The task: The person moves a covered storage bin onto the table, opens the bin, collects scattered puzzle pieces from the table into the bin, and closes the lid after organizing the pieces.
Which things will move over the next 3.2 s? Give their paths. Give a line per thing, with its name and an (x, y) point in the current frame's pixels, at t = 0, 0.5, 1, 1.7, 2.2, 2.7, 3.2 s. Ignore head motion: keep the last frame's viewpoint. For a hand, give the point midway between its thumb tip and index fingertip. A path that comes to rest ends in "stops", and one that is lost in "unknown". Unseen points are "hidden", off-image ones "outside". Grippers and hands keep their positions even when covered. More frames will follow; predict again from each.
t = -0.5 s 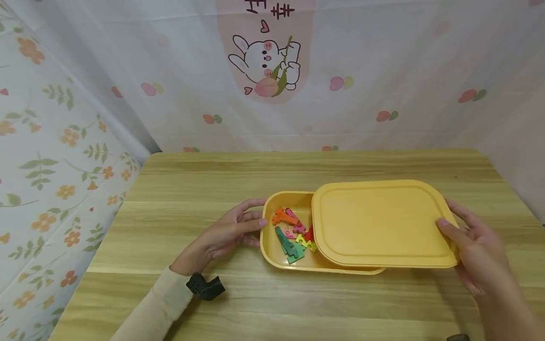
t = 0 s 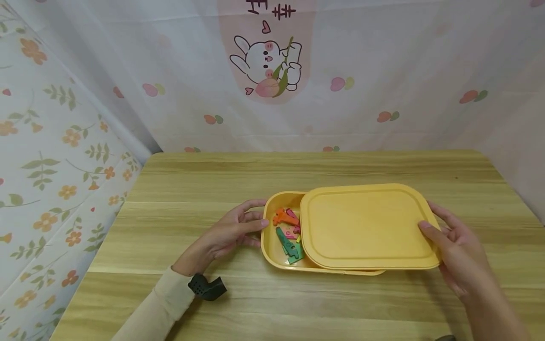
yellow plastic bin lid: (370, 227) (360, 229) (341, 231) (326, 232) stops
right hand: (426, 214) (418, 214) (400, 218) (383, 222) stops

